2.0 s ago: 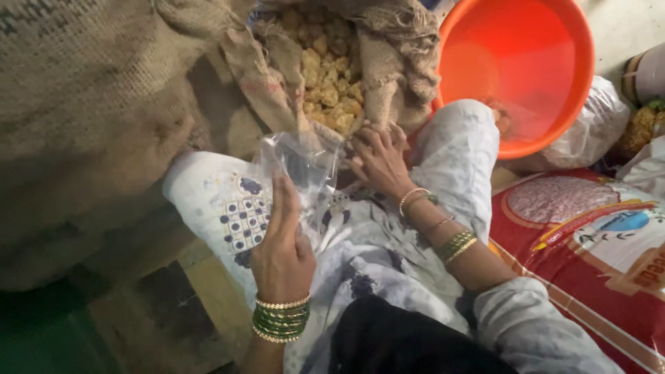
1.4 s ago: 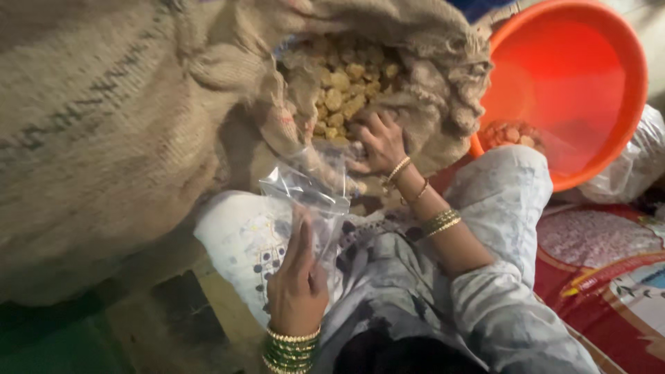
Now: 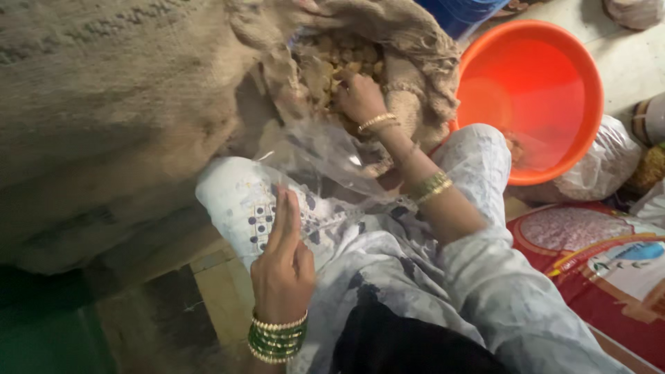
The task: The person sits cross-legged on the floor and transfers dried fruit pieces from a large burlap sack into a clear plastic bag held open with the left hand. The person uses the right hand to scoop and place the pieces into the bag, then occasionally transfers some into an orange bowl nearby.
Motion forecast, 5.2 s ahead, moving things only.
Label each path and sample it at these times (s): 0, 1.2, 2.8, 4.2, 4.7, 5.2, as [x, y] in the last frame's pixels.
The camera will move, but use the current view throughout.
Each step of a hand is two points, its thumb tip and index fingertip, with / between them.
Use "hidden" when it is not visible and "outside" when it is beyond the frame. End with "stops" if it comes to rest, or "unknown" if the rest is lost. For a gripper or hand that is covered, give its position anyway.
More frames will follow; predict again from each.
clear plastic bag: [320, 171] [278, 196] [286, 177] [287, 165] stops
open burlap sack of dried fruit: [359, 83] [346, 91] stops
left hand: [295, 244]/[287, 190] [283, 246]/[275, 193] [265, 244]/[238, 197] [268, 236]/[244, 190] stops
right hand: [341, 88]/[338, 77] [311, 161]/[307, 153] [350, 93]/[355, 91] [377, 52]/[376, 40] [345, 105]/[344, 92] [394, 26]/[403, 23]

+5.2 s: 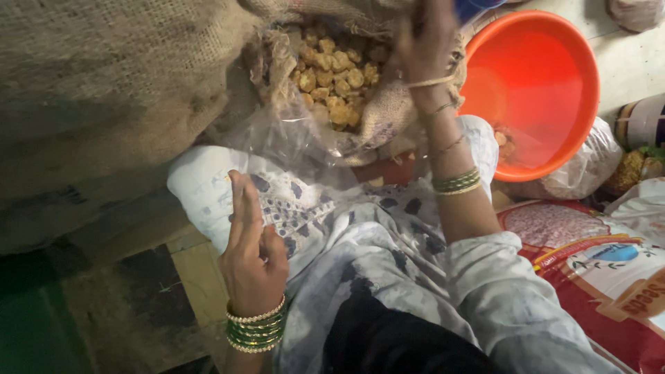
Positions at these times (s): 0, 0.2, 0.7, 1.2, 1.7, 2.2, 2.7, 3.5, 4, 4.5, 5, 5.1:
clear plastic bag: [289, 151] [289, 149] [268, 149] [268, 146] [269, 142] [276, 156] [248, 184] [281, 177] [273, 174] [288, 173] [293, 172] [293, 169]
handful of dried fruit pieces: hidden hidden hidden hidden hidden hidden hidden hidden hidden [358, 43] [369, 70] [366, 70]
left hand: [262, 225]/[244, 177] [263, 227]/[244, 177] [246, 227]/[221, 176] [246, 226]/[217, 173] [247, 222]/[220, 169] [242, 233]/[219, 183] [237, 252]/[225, 201] [259, 227]/[259, 171] [258, 224]/[255, 165] [266, 217]/[260, 156] [279, 201]/[275, 139] [280, 199]/[276, 138]
right hand: [408, 17]/[418, 16] [425, 12]/outside [332, 115]/[299, 101] [332, 101]/[321, 72] [335, 97]/[318, 63] [319, 111]/[291, 89] [349, 101]/[337, 73] [334, 105]/[318, 60] [336, 105]/[328, 78] [346, 48]/[361, 24] [393, 40]/[372, 37] [395, 51]/[369, 45]

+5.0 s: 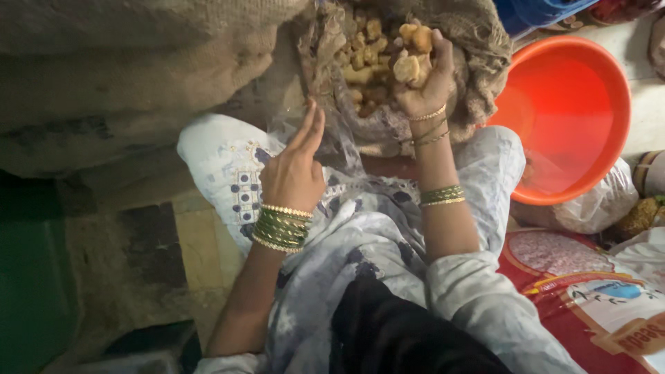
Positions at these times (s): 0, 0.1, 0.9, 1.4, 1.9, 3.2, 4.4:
clear plastic bag: [327, 135] [328, 133] [330, 150] [289, 132] [297, 123] [340, 95] [306, 99]
handful of dried fruit pieces: [414, 54] [412, 53] [327, 152] [289, 143] [293, 134] [323, 110] hidden
left hand: [307, 163]/[318, 99] [309, 161]/[318, 98] [303, 180]/[315, 125] [260, 177]/[271, 119] [262, 156]/[273, 95] [278, 115]/[303, 43] [282, 127]/[267, 37]
right hand: [443, 28]/[423, 21] [443, 38]/[420, 28] [323, 158]/[318, 128] [395, 144]/[385, 143] [371, 164]/[373, 146] [372, 101]/[357, 82] [344, 76]/[346, 59]

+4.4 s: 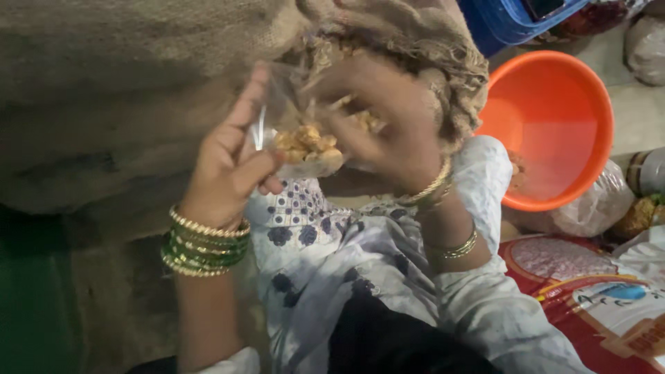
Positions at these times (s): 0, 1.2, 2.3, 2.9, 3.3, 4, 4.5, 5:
clear plastic bag: [299, 127] [346, 124] [327, 96] [340, 101] [325, 105] [325, 113] [313, 128] [312, 124]
handful of dried fruit pieces: hidden hidden hidden [420, 64] [332, 99] hidden hidden hidden
left hand: [278, 155]/[260, 70] [324, 178]/[312, 78] [304, 130]/[291, 42] [324, 148]/[315, 56] [328, 140]/[308, 53] [307, 145]/[285, 68] [289, 145]/[290, 86] [285, 144]/[288, 107]
right hand: [335, 106]/[336, 91] [366, 109]/[367, 92] [376, 113]/[375, 100] [452, 67]/[437, 52] [317, 112]/[317, 60] [405, 89]/[405, 78] [357, 184]/[349, 187] [357, 201]/[350, 203]

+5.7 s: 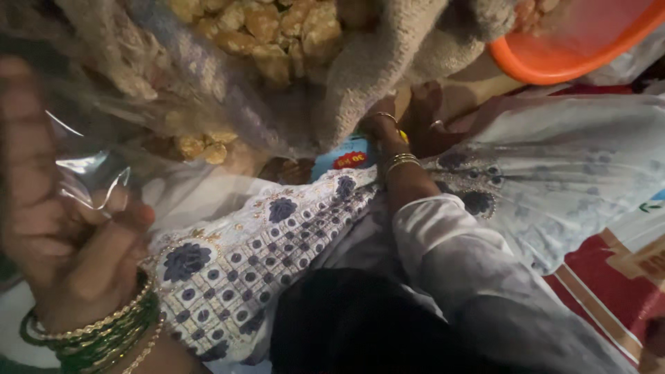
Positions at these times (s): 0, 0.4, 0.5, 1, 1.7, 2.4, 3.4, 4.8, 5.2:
clear plastic bag: [156, 145] [175, 147] [179, 149] [221, 142] [208, 179] [212, 175] [214, 186] [218, 161] [217, 157]
few dried fruit pieces: hidden hidden hidden [397, 100] [352, 185] [216, 213] [231, 164] hidden hidden
left hand: [133, 215]/[27, 92] [157, 190]/[77, 82] [166, 191]/[87, 81] [201, 154]/[136, 42] [192, 192]/[132, 99] [214, 203]/[162, 116] [230, 210]/[163, 121] [192, 181]/[128, 82] [194, 178]/[132, 72]
right hand: [364, 103]/[358, 99] [370, 105]/[365, 99] [374, 99]/[368, 92] [395, 110]/[384, 98] [354, 202]/[341, 168] [214, 196]/[183, 169] [238, 152]/[237, 145] [465, 72]/[437, 71] [428, 87]/[446, 77]

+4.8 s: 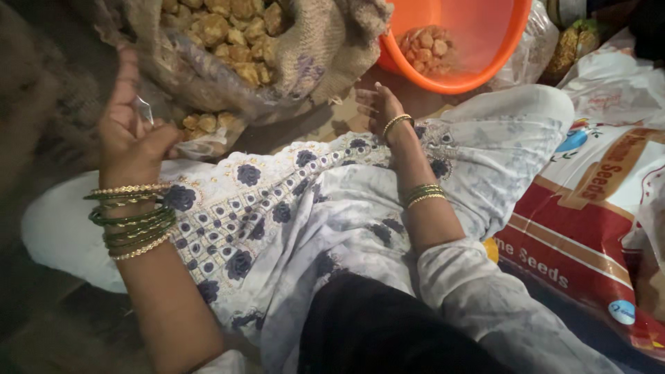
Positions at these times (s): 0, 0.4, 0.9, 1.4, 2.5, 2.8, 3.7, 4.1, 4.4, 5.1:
clear plastic bag: [192, 116] [192, 115] [188, 130] [190, 125] [196, 117] [192, 117] [193, 125] stops
handful of dried fruit pieces: hidden hidden hidden hidden hidden hidden hidden hidden [237, 50] [208, 0]
left hand: [173, 130]/[131, 55] [175, 128]/[134, 52] [180, 134]/[128, 65] [186, 146]/[135, 70] [180, 142]/[140, 66] [181, 141]/[135, 66] [179, 146]/[130, 69] [178, 147]/[133, 69] [181, 151]/[132, 71] [187, 150]/[138, 73]
right hand: [376, 88]/[359, 94] [357, 109]/[368, 99] [373, 93]/[397, 62] [265, 31]/[252, 9] [228, 45]/outside [240, 39]/[199, 6] [249, 57]/[220, 22] [240, 70]/[213, 61] [236, 68]/[215, 41] [221, 48]/outside

